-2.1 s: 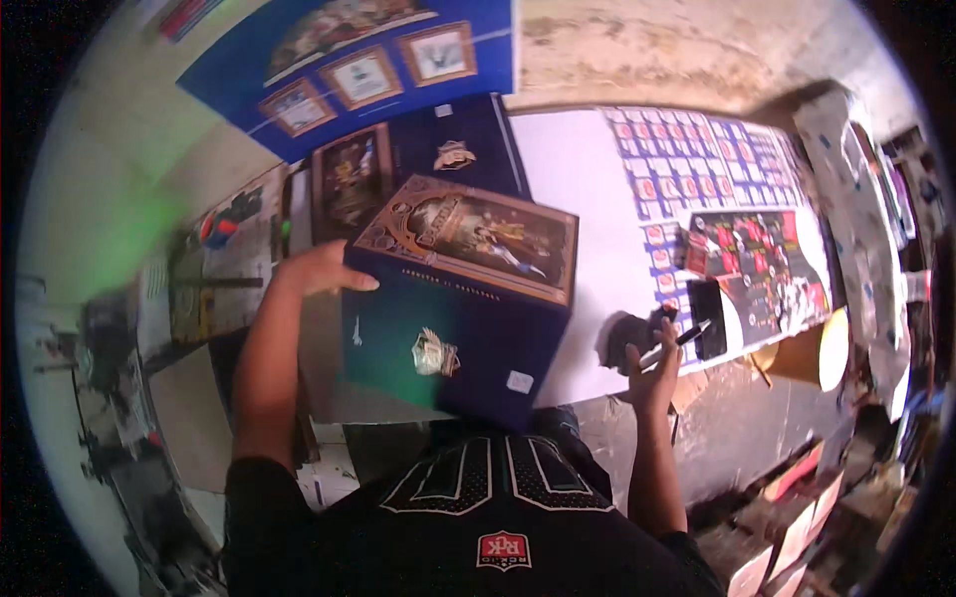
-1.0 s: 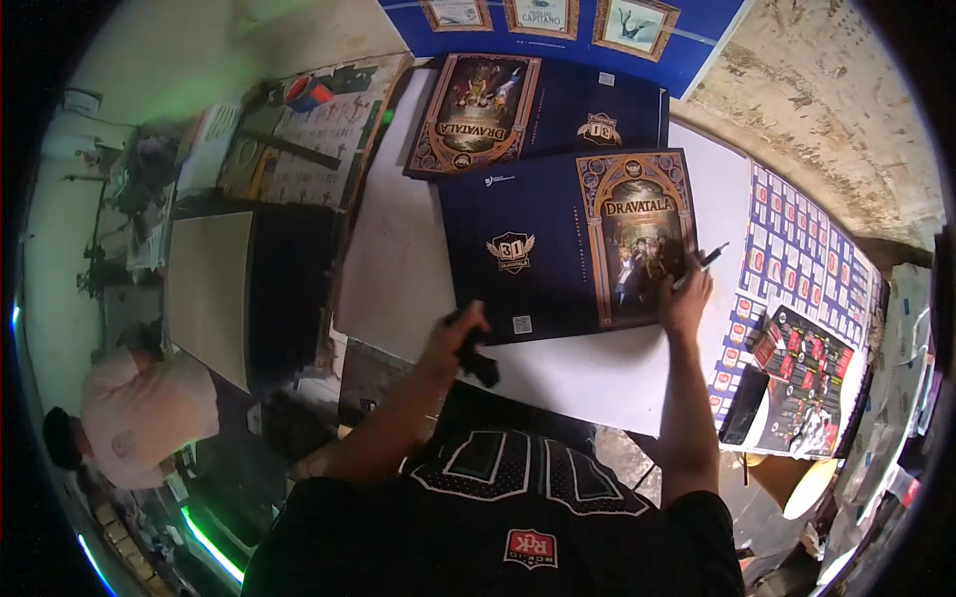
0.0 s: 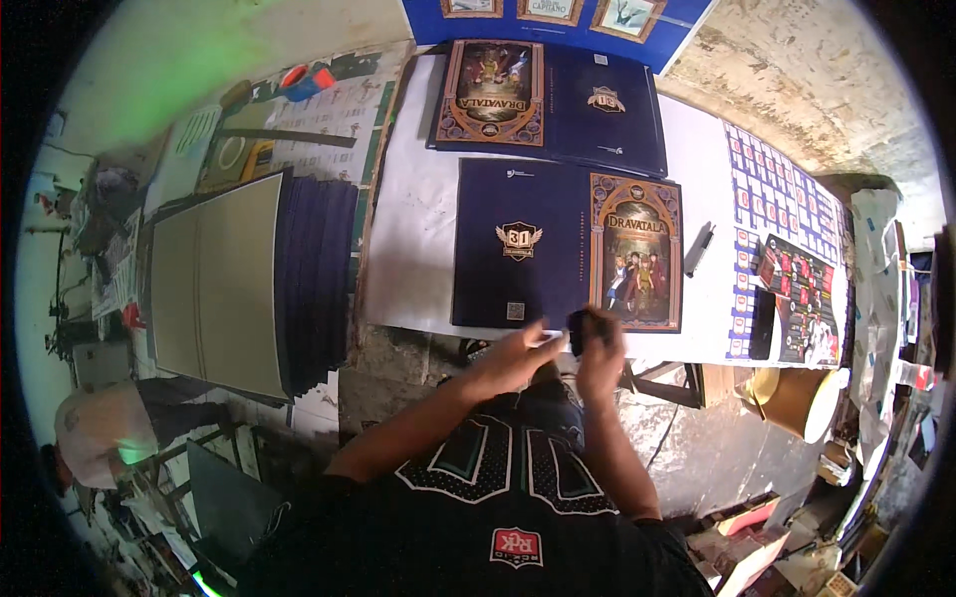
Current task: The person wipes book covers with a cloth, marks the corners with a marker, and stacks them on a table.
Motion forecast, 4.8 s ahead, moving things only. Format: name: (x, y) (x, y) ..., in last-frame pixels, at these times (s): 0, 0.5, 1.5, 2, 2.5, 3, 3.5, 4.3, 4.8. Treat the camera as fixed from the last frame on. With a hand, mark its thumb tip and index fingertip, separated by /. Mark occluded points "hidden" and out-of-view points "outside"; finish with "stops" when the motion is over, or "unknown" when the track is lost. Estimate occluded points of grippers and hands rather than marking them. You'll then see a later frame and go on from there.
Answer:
navy illustrated book cover: (574, 248) (565, 253) (562, 254) (556, 261) (557, 256) (563, 256) (564, 253) stops
black cloth: (583, 328) (513, 304) (454, 192) (536, 250) (524, 282) (618, 303) (682, 316) (628, 194) (462, 199)
left hand: (564, 333)/(556, 333) (465, 340)/(460, 311) (463, 347)/(453, 318) (448, 356)/(444, 324) (449, 351)/(446, 320) (444, 342)/(448, 311) (444, 344)/(443, 309) (447, 348)/(444, 318) (453, 338)/(448, 312)
right hand: (589, 319)/(594, 303) (516, 320)/(509, 292) (458, 216)/(452, 191) (557, 247)/(576, 216) (520, 300)/(517, 271) (617, 311)/(629, 288) (647, 305)/(669, 289) (594, 191)/(615, 175) (460, 216)/(459, 191)

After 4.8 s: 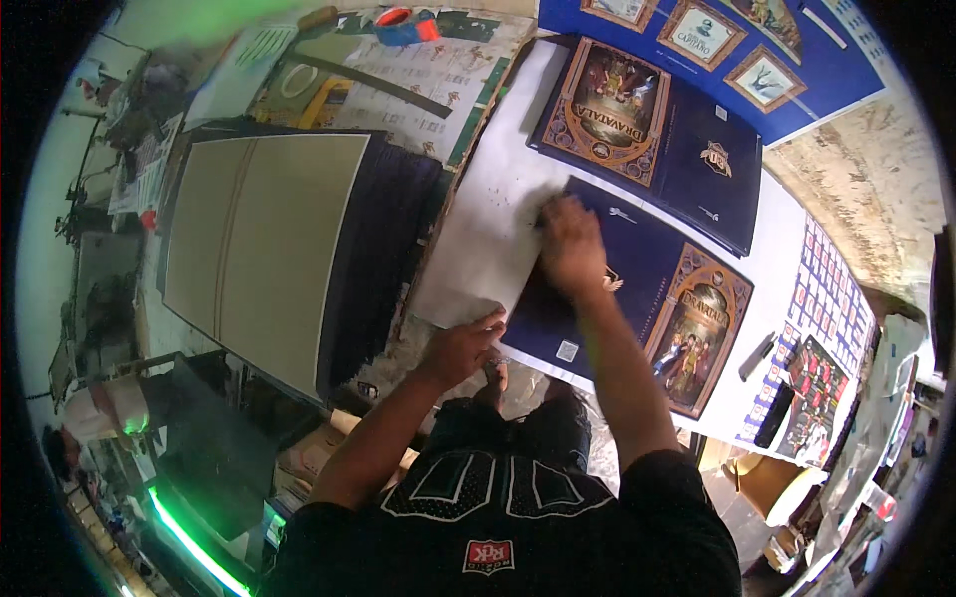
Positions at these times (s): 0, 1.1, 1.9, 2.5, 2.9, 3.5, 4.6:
navy illustrated book cover: (642, 301) (643, 309) (640, 274) (640, 274) (640, 274) (640, 274) (650, 270)
black and white marker: (757, 357) (757, 357) (757, 357) (757, 357) (757, 357) (764, 353) (620, 124)
black cloth: (553, 213) (731, 348) (748, 380) (716, 428) (740, 408) (733, 412) hidden
left hand: (498, 351)/(500, 323) (536, 253)/(522, 235) (461, 258)/(476, 230) (445, 302)/(443, 286) (460, 285)/(457, 268) (450, 270)/(440, 255) (550, 175)/(542, 180)
right hand: (543, 229)/(549, 202) (725, 344)/(738, 336) (740, 376)/(754, 359) (709, 418)/(719, 406) (732, 405)/(747, 394) (762, 357)/(767, 353) (609, 141)/(608, 136)

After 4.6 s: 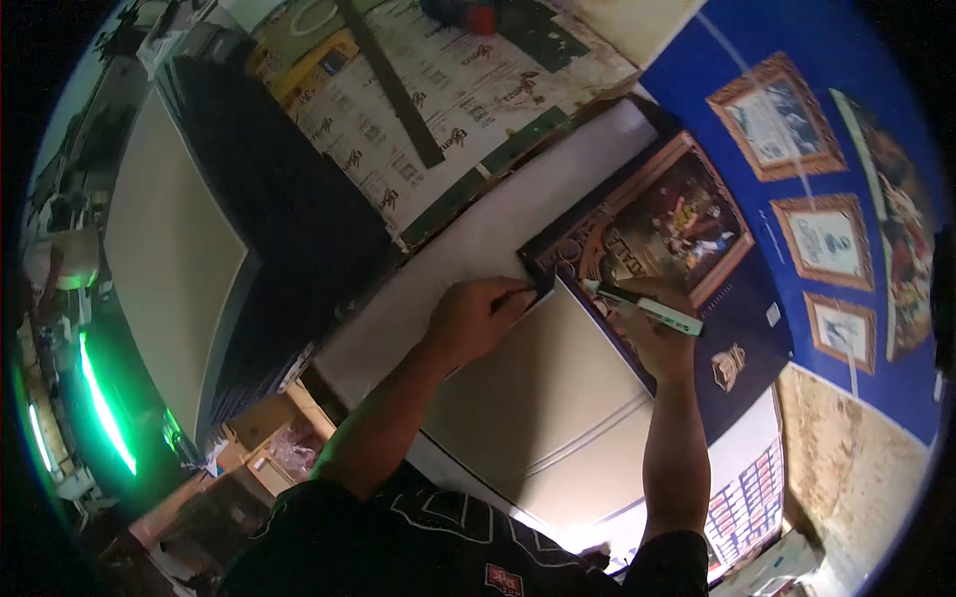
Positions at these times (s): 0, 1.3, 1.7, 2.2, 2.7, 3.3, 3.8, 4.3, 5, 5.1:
black and white marker: (645, 306) (607, 273) (611, 277) (611, 281) (612, 273) (613, 281) (611, 276) (610, 280) (700, 588) (664, 589)
left hand: (528, 293)/(521, 285) (530, 313)/(524, 296) (530, 312)/(522, 295) (530, 315)/(521, 298) (528, 314)/(521, 296) (530, 314)/(523, 296) (528, 314)/(521, 297) (526, 315)/(519, 298) (499, 280)/(493, 262) (489, 281)/(481, 262)
right hand: (623, 298)/(628, 285) (598, 286)/(599, 280) (599, 288)/(602, 283) (598, 291)/(599, 286) (603, 286)/(605, 280) (601, 292)/(602, 284) (597, 291)/(598, 283) (598, 291)/(601, 283) (706, 549)/(707, 544) (668, 559)/(667, 554)

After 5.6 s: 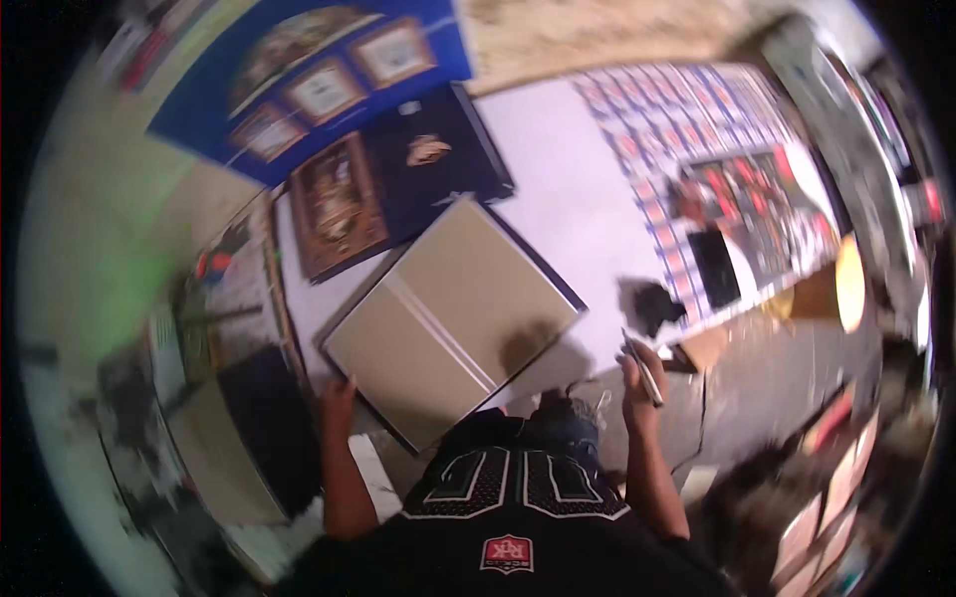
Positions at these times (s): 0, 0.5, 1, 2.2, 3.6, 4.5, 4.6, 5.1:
navy illustrated book cover: (444, 328) (444, 353) (455, 359) (470, 347) (473, 348) (448, 365) (448, 364) (448, 348)
black and white marker: (644, 372) (604, 357) (597, 363) (591, 368) (589, 370) (640, 385) (649, 382) (569, 283)
left hand: (357, 371)/(353, 378) (429, 367)/(424, 352) (563, 331)/(566, 309) (563, 333)/(565, 311) (561, 334)/(565, 311) (518, 357)/(513, 328) (442, 393)/(439, 367) (406, 438)/(402, 429)
right hand: (624, 354)/(634, 341) (595, 331)/(611, 330) (586, 336)/(598, 335) (580, 341)/(591, 341) (577, 343)/(590, 341) (640, 357)/(644, 344) (638, 358)/(641, 346) (552, 284)/(566, 259)

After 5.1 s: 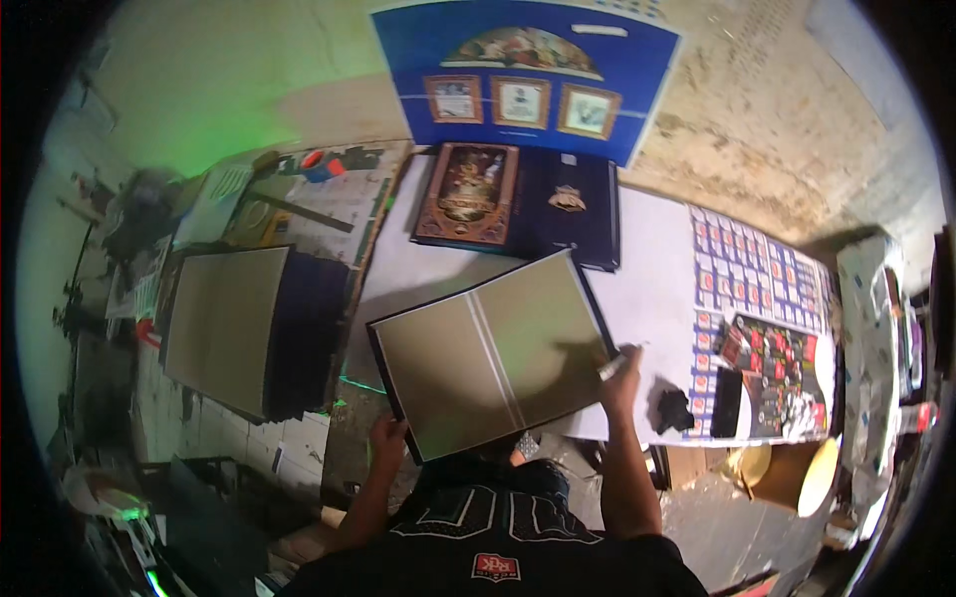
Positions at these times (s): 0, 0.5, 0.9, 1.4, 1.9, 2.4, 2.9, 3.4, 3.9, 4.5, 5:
navy illustrated book cover: (496, 361) (516, 207) stops
navy illustrated book cover: (218, 325) (218, 325) (218, 325) (218, 325) (239, 326) (554, 257) (536, 346) (467, 377) (473, 332) stops
black and white marker: (618, 363) (588, 208) (343, 222) (351, 242) (316, 362) (596, 367) (526, 352) (500, 308) (485, 277) stops
left hand: (404, 416)/(404, 407) (256, 359)/(244, 347) (218, 420)/(215, 418) (215, 399)/(207, 395) (249, 410)/(233, 394) (492, 399)/(488, 370) (446, 322)/(447, 327) (446, 328)/(434, 313) (447, 334)/(434, 316) stops
right hand: (607, 356)/(626, 343) (590, 202)/(601, 190) (332, 224)/(322, 200) (336, 247)/(324, 223) (329, 363)/(298, 361) (585, 345)/(575, 338) (505, 346)/(511, 316) (488, 308)/(489, 299) (471, 281)/(474, 277) stops

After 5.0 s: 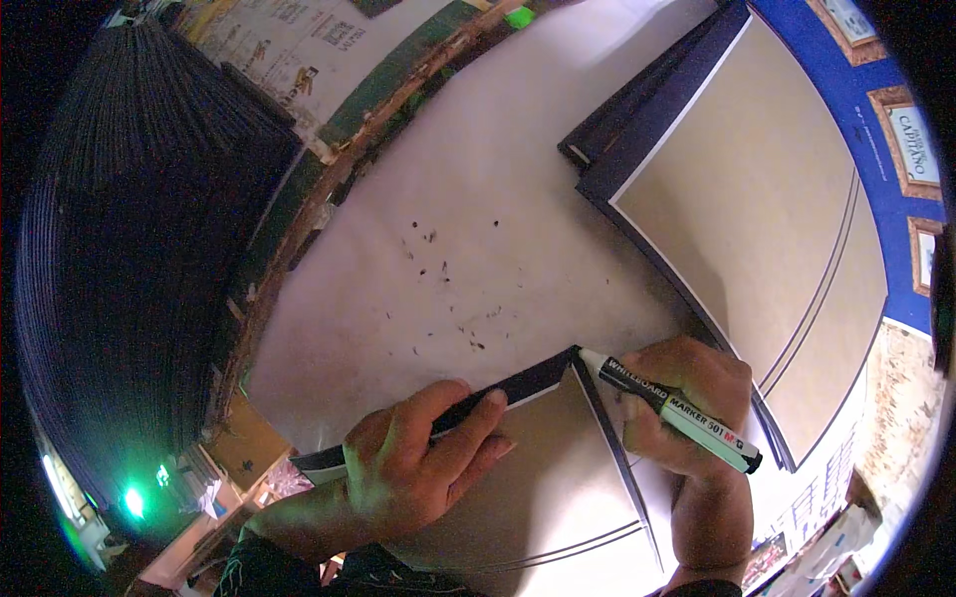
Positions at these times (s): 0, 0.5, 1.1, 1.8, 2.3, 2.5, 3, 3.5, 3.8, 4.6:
navy illustrated book cover: (568, 549) (569, 549) (570, 548) (571, 547) (571, 549) (571, 547) (554, 564) (495, 577) hidden hidden
black and white marker: (671, 409) (669, 410) (668, 413) (668, 413) (669, 408) (670, 407) (710, 407) (676, 519) hidden hidden
left hand: (497, 443)/(495, 397) (496, 441)/(496, 397) (494, 443)/(495, 396) (494, 441)/(493, 395) (495, 440)/(495, 397) (497, 440)/(495, 395) (505, 426)/(492, 375) (577, 458)/(556, 408) unknown
right hand: (621, 391)/(635, 369) (619, 395)/(630, 372) (608, 412)/(615, 388) (615, 396)/(626, 375) (621, 394)/(631, 374) (618, 388)/(633, 368) (680, 391)/(686, 348) (635, 504)/(699, 487) unknown

